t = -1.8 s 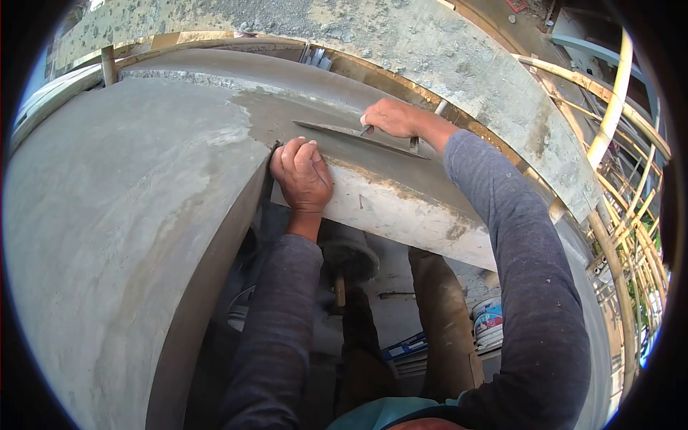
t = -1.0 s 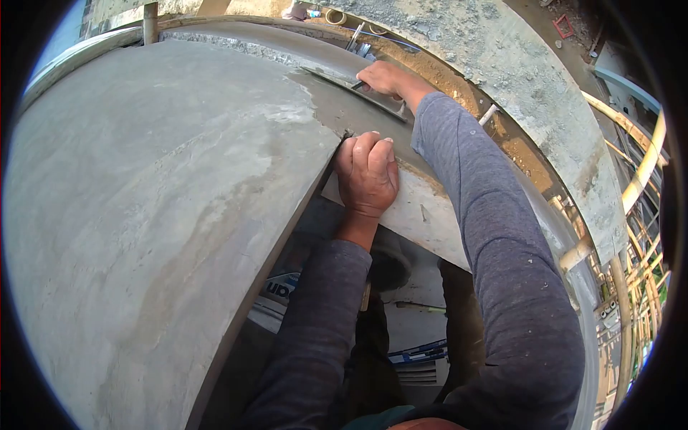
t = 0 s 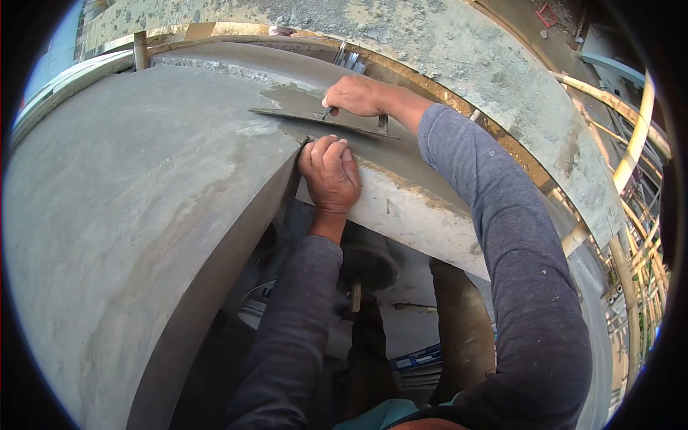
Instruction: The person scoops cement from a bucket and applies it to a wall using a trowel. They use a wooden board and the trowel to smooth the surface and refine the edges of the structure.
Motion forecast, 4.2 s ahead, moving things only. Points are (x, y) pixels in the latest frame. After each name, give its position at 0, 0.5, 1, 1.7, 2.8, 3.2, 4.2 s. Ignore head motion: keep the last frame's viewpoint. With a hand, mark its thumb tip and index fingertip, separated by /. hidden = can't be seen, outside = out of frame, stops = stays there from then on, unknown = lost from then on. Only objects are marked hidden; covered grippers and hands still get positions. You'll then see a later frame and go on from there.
steel finishing trowel: (325, 124) (555, 318) (473, 389) hidden hidden outside (284, 295)
left hand: (345, 148)/(344, 139) (352, 152)/(348, 143) outside unknown
right hand: (328, 96)/(337, 106) (571, 312)/(560, 316) (485, 379)/(481, 382) (479, 391)/(483, 384) (550, 385)/(563, 378) outside (285, 302)/(292, 296)

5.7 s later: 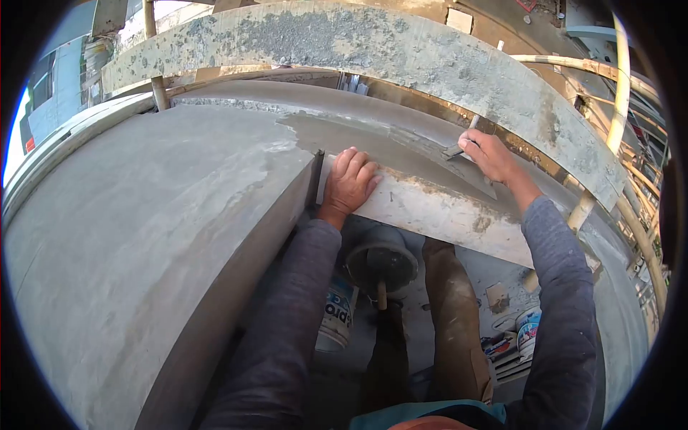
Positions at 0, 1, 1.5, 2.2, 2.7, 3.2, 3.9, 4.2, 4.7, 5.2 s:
steel finishing trowel: (446, 160) (342, 124) (326, 134) (329, 125) (317, 120) (328, 126) (328, 119) (314, 126) (317, 113) (325, 123)
right hand: (462, 141)/(463, 142) (340, 106)/(351, 116) (325, 112)/(337, 120) (330, 108)/(342, 114) (316, 103)/(330, 111) (327, 104)/(342, 114) (324, 100)/(341, 110) (316, 112)/(333, 118) (310, 98)/(323, 101) (317, 103)/(334, 111)

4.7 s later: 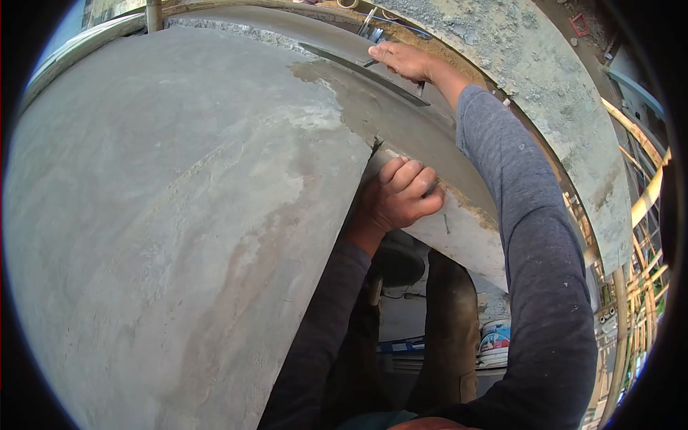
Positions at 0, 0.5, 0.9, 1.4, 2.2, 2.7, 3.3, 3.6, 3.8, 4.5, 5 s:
steel finishing trowel: (365, 72) (379, 91) (380, 109) (362, 84) (409, 120) (399, 121) (359, 98) (423, 103) (398, 95) (451, 140) (401, 140)
right hand: (366, 51)/(376, 58) (378, 61)/(393, 78) (386, 79)/(401, 89) (370, 63)/(392, 81) (408, 83)/(419, 97) (405, 93)/(414, 100) (368, 71)/(384, 86) (431, 82)/(439, 102) (406, 74)/(418, 91) (460, 120)/(461, 132) (420, 119)/(431, 122)

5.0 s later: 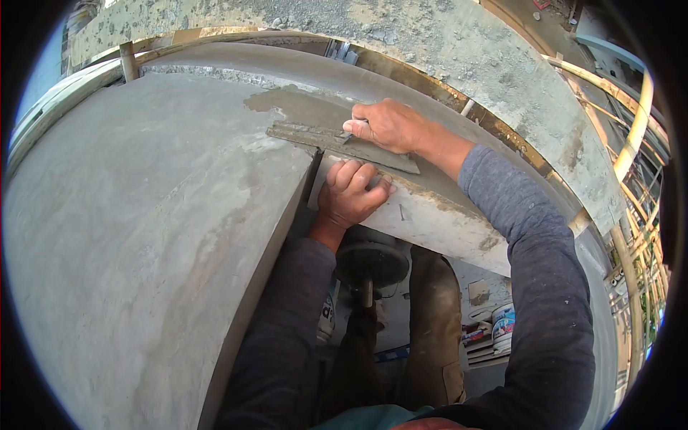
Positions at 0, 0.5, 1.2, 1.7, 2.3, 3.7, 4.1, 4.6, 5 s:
steel finishing trowel: (343, 145) (392, 140) (452, 168) (419, 160) (569, 310) (385, 299) (459, 317) (447, 149) (359, 128)
left hand: (391, 186)/(386, 182) (390, 186)/(386, 181) (389, 185)/(385, 183) (389, 185)/(387, 181) (380, 215)/(381, 209) (349, 353)/(340, 345) (369, 269)/(367, 265) (370, 177)/(369, 171) (367, 176)/(367, 174)
right hand: (353, 123)/(370, 123) (396, 118)/(407, 125) (456, 151)/(469, 153) (421, 143)/(435, 143) (581, 310)/(578, 312) (391, 299)/(389, 288) (476, 309)/(463, 306) (461, 118)/(461, 137) (362, 99)/(376, 108)

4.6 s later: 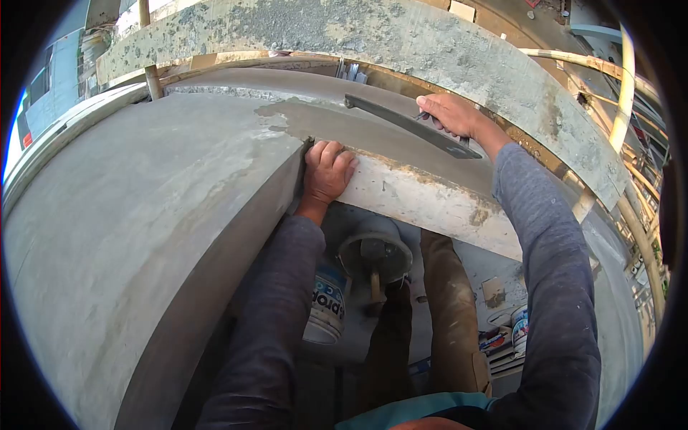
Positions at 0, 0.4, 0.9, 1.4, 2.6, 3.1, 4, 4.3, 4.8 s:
steel finishing trowel: (414, 126) (345, 122) (326, 115) (335, 114) (360, 141) (350, 135) (340, 120) (347, 138) (354, 128)
right hand: (418, 96)/(428, 116) (343, 97)/(359, 106) (325, 92)/(340, 98) (332, 93)/(347, 102) (357, 114)/(369, 119) (348, 108)/(361, 113) (338, 95)/(352, 103) (348, 115)/(358, 118) (356, 106)/(369, 113)

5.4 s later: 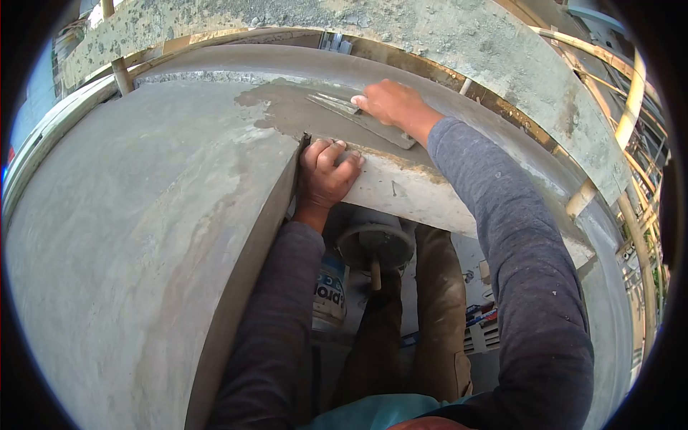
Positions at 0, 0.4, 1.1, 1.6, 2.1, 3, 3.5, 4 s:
steel finishing trowel: (361, 119) (434, 135) (463, 168) (543, 227) (537, 334) (501, 386) (535, 377) (577, 375)
left hand: (359, 157)/(356, 158) (357, 157)/(357, 153) (358, 157)/(358, 153) (359, 155)/(357, 153) (387, 330)/(380, 325) (313, 391)/(308, 386) (399, 412)/(393, 404) outside
right hand: (355, 99)/(373, 101) (434, 112)/(448, 116) (464, 144)/(473, 153) (548, 209)/(553, 213) (532, 348)/(538, 344) (506, 391)/(515, 385) (542, 377)/(548, 371) (577, 380)/(583, 373)

